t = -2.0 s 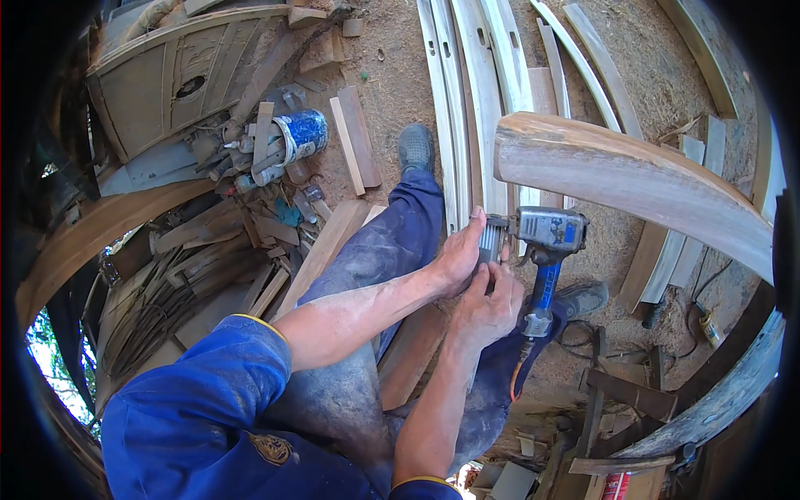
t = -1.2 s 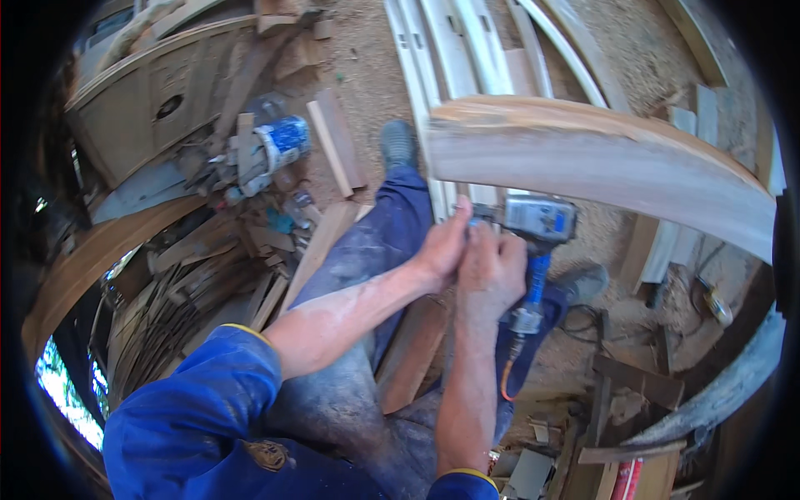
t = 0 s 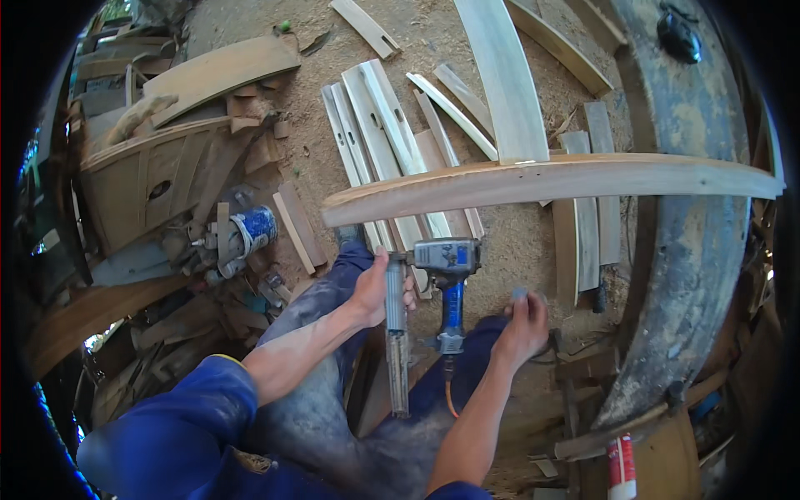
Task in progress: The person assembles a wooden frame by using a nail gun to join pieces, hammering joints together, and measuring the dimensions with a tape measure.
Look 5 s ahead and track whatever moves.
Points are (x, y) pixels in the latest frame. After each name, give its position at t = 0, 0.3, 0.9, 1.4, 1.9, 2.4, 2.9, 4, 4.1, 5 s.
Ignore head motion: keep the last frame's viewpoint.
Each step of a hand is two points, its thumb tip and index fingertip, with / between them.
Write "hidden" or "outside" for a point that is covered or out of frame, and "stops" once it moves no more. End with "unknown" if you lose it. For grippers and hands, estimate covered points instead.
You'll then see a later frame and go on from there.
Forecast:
blue and grey nail gun: (435, 281) (515, 341) (566, 393) (596, 425) outside hidden hidden hidden hidden hidden
small strip of nails: (519, 295) (472, 366) (499, 419) (521, 442) (611, 476) hidden hidden hidden hidden hidden
left hand: (380, 245)/(410, 273) (446, 296)/(478, 328) (481, 346)/(518, 379) (512, 374)/(546, 403) (668, 432)/(644, 448) unknown
right hand: (519, 296)/(522, 292) (483, 378)/(488, 372) (497, 441)/(507, 436) (518, 464)/(532, 457) outside unknown

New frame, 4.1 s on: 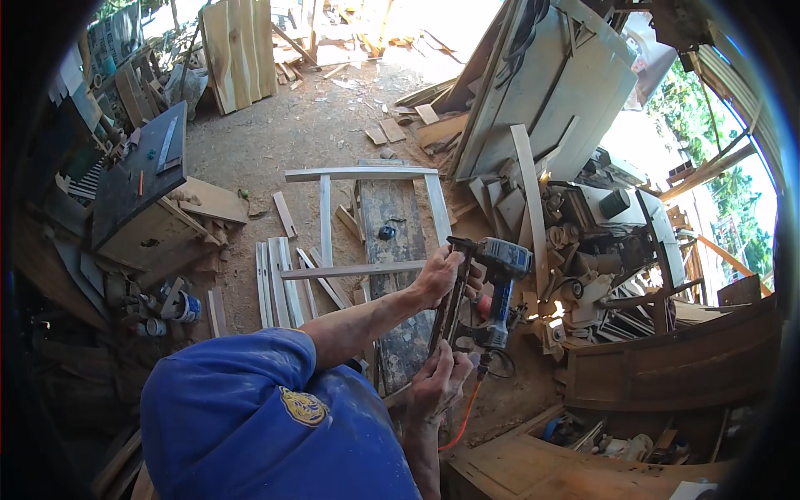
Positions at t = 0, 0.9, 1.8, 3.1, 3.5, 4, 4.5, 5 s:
blue and grey nail gun: (485, 285) (503, 274) (522, 277) (473, 307) (467, 276) (462, 280) stops
left hand: (463, 250)/(472, 254) (471, 237)/(483, 239) (492, 230)/(495, 239) (421, 291)/(414, 279) (422, 279)/(419, 270) stops
right hand: (441, 354)/(449, 343) (459, 358)/(464, 347) (505, 362)/(538, 336) (469, 304)/(468, 304) (463, 274)/(464, 277) (456, 280)/(456, 282) stops

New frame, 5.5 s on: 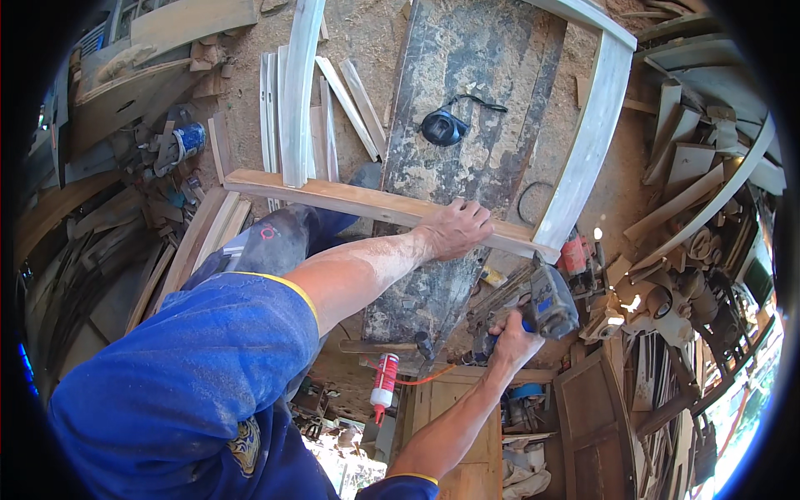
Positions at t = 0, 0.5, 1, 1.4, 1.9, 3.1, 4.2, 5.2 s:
blue and grey nail gun: (531, 310) (536, 312) (538, 313) (536, 345) (658, 169) (659, 124) (648, 111) (571, 276)
curved wooden frame: (438, 104) (439, 103) (438, 103) (430, 109) (427, 111) (429, 122) (429, 125) (432, 117)
left hand: (476, 237)/(478, 229) (476, 237)/(477, 229) (473, 237)/(477, 230) (460, 244)/(467, 235) (451, 254)/(459, 244) (454, 257)/(457, 249) (455, 258)/(458, 250) (444, 255)/(454, 246)
right hand: (517, 314)/(527, 303) (522, 316)/(531, 305) (523, 318)/(526, 315) (526, 341)/(527, 341) (658, 152)/(654, 164) (656, 120)/(654, 126) (643, 111)/(643, 116) (579, 276)/(578, 267)

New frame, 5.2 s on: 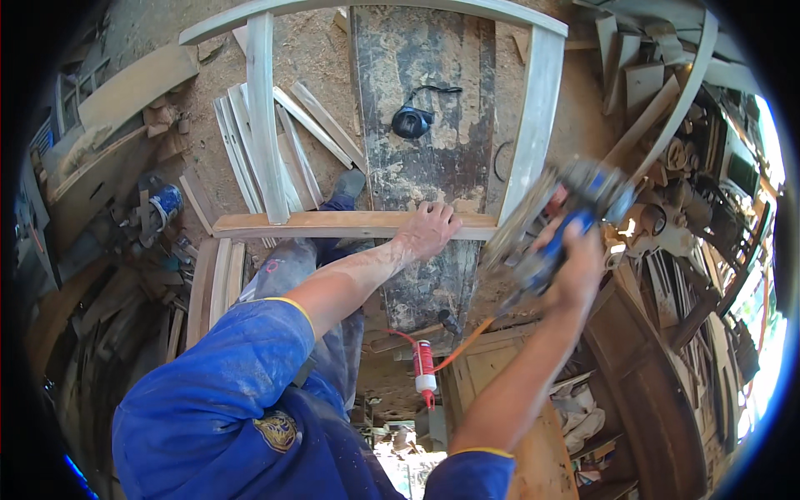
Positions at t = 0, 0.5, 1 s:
blue and grey nail gun: (562, 222) (450, 299) (447, 292)
left hand: (444, 237)/(451, 226) (458, 210)/(465, 177) (427, 156)/(430, 122)
right hand: (570, 221)/(566, 213) (433, 296)/(465, 305) (432, 285)/(466, 283)

